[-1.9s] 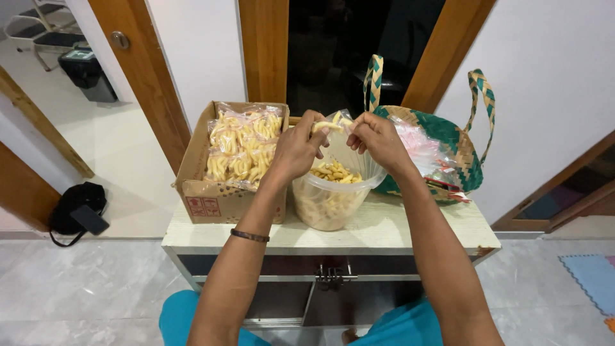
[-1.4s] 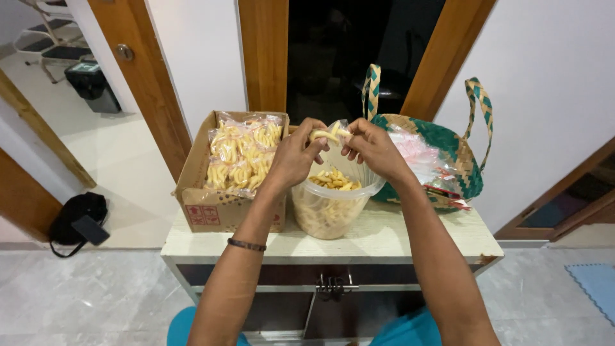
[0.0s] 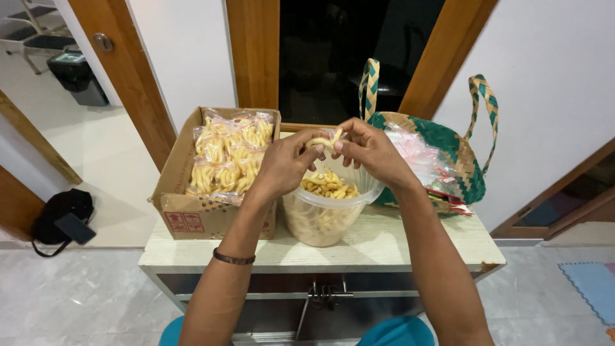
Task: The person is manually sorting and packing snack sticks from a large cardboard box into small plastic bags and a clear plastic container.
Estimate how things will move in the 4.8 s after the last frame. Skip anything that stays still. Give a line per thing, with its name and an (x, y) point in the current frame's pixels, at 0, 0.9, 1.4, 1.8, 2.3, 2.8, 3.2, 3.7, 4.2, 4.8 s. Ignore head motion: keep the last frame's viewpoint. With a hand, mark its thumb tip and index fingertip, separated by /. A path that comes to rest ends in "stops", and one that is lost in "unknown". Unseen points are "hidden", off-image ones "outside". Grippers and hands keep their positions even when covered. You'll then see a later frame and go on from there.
small clear bag of snack sticks: (325, 141) (327, 131) (324, 138) (331, 146) (325, 146) (326, 139) (329, 147) (337, 153) (319, 148) (326, 140)
left hand: (320, 151)/(330, 138) (311, 134)/(311, 135) (314, 135)/(313, 135) (319, 151)/(328, 148) (319, 147)/(319, 145) (316, 143)/(316, 139) (330, 132)/(336, 123) (332, 142)/(335, 141) (327, 139)/(330, 136) (330, 142)/(333, 124)
right hand: (337, 147)/(334, 135) (350, 130)/(348, 139) (340, 145)/(339, 142) (347, 139)/(341, 135) (337, 141)/(331, 132) (335, 138)/(333, 136) (343, 132)/(341, 132) (341, 133)/(339, 133) (335, 143)/(328, 138) (337, 143)/(332, 139)

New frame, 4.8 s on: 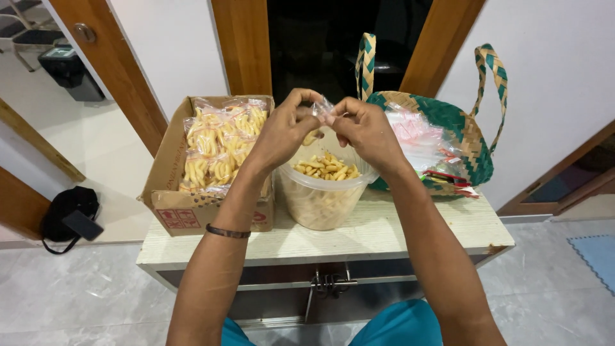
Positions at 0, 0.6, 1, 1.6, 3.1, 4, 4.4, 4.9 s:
small clear bag of snack sticks: (316, 121) (322, 111) (326, 118) (326, 117) (317, 128) (319, 116) (323, 107) (318, 102)
short yellow snack stick: hidden (360, 107) (347, 110) (335, 118) hidden hidden hidden hidden
left hand: (320, 123)/(323, 104) (321, 131)/(323, 115) (324, 139)/(325, 120) (326, 138)/(328, 119) (317, 120)/(319, 117) (329, 127)/(325, 113) (321, 122)/(322, 116) (316, 115)/(317, 109)
right hand: (328, 123)/(323, 119) (362, 118)/(348, 94) (354, 104)/(353, 95) (343, 106)/(347, 98) (327, 124)/(327, 117) (330, 119)/(327, 118) (354, 100)/(355, 95) (325, 185)/(323, 190)

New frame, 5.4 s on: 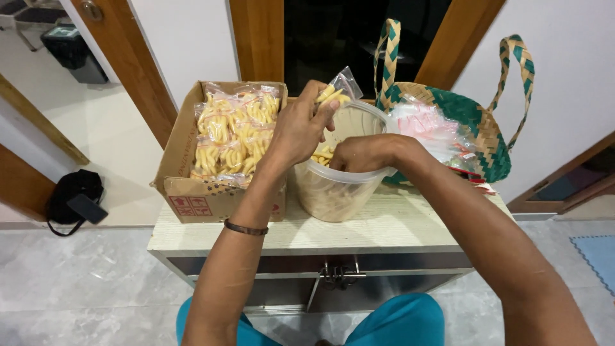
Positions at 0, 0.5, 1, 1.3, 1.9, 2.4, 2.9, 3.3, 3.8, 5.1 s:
small clear bag of snack sticks: (336, 91) (339, 91) (345, 98) (345, 96) (347, 109) (352, 114) (344, 126) (335, 127) (339, 116) (335, 101)
curved yellow snack stick: hidden (369, 93) (366, 95) (355, 95) (349, 109) hidden hidden hidden hidden hidden
left hand: (335, 105)/(334, 98) (337, 106)/(335, 99) (343, 112)/(342, 105) (345, 110)/(344, 101) (352, 125)/(354, 103) (346, 115)/(345, 107) (338, 116)/(339, 115) (334, 118)/(335, 120) (347, 123)/(345, 111) (345, 117)/(335, 116)
right hand: (345, 186)/(344, 188) (372, 95)/(384, 73) (380, 86)/(378, 79) (372, 89)/(373, 89) (363, 102)/(367, 103) (366, 105)/(370, 99) (353, 114)/(359, 105) (353, 123)/(345, 123) (349, 119)/(348, 115) (354, 193)/(350, 190)

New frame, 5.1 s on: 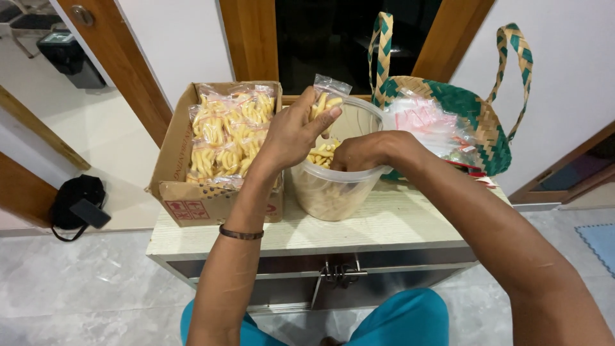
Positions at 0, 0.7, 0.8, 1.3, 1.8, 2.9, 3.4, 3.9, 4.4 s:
small clear bag of snack sticks: (328, 97) (331, 105) (331, 105) (333, 108) (332, 107) (332, 109) stops
yellow snack stick: hidden (358, 91) (354, 95) (352, 99) (355, 99) (356, 95) (349, 106) (348, 101) (340, 111)
left hand: (338, 113)/(329, 112) (333, 130)/(326, 118) (333, 130)/(326, 118) (332, 134)/(327, 118) (334, 135)/(330, 120) (336, 138)/(329, 121) (338, 140)/(330, 121) (341, 132)/(332, 121) (334, 134)/(337, 118)
right hand: (351, 190)/(348, 187) (370, 86)/(365, 81) (366, 90)/(362, 84) (363, 93)/(362, 88) (365, 91)/(365, 88) (367, 90)/(366, 86) (358, 98)/(356, 98) (359, 100)/(359, 90) (353, 107)/(346, 98)

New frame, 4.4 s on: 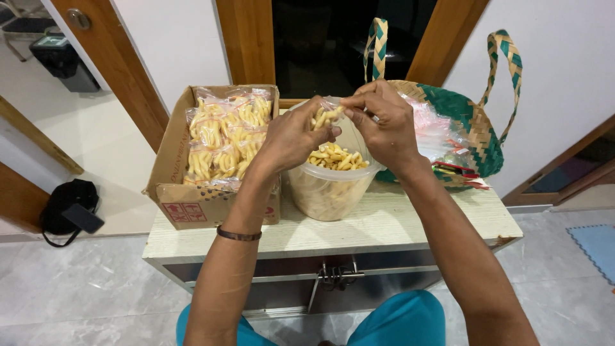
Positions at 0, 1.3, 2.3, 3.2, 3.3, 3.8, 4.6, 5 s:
small clear bag of snack sticks: (327, 114) (324, 118) (319, 140) (326, 119) (325, 119) (326, 120) (327, 120) (325, 115)
left hand: (329, 134)/(331, 119) (329, 107)/(331, 119) (324, 121)/(325, 119) (331, 136)/(328, 93) (330, 137)/(327, 93) (329, 137)/(328, 93) stops
right hand: (347, 108)/(341, 100) (338, 116)/(335, 102) (334, 126)/(334, 124) (347, 116)/(346, 115) (344, 121)/(340, 118) (347, 112)/(346, 113) (347, 105)/(347, 110) (343, 116)/(345, 110)

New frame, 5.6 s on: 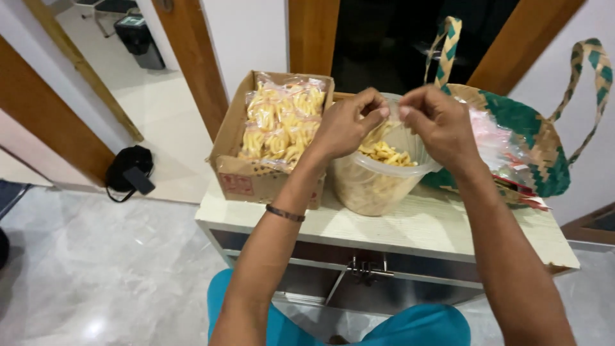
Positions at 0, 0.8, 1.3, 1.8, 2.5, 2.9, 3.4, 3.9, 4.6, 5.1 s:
empty small clear plastic bag: hidden hidden hidden hidden hidden hidden hidden hidden (447, 115) (478, 96)
left hand: (386, 118)/(385, 115) (235, 98)/(235, 97) (240, 98)/(241, 84) (362, 88)/(358, 66) (442, 147)/(424, 128) (442, 141)/(426, 125) (441, 138)/(423, 123) (441, 136)/(423, 123) (440, 136)/(422, 124) (438, 130)/(417, 133)
right hand: (399, 110)/(400, 103) (375, 147)/(373, 153) (371, 146)/(377, 153) (393, 150)/(392, 146) (450, 126)/(451, 113) (445, 134)/(450, 121) (452, 125)/(451, 121) (454, 130)/(446, 124) (454, 113)/(452, 113) (503, 89)/(502, 91)

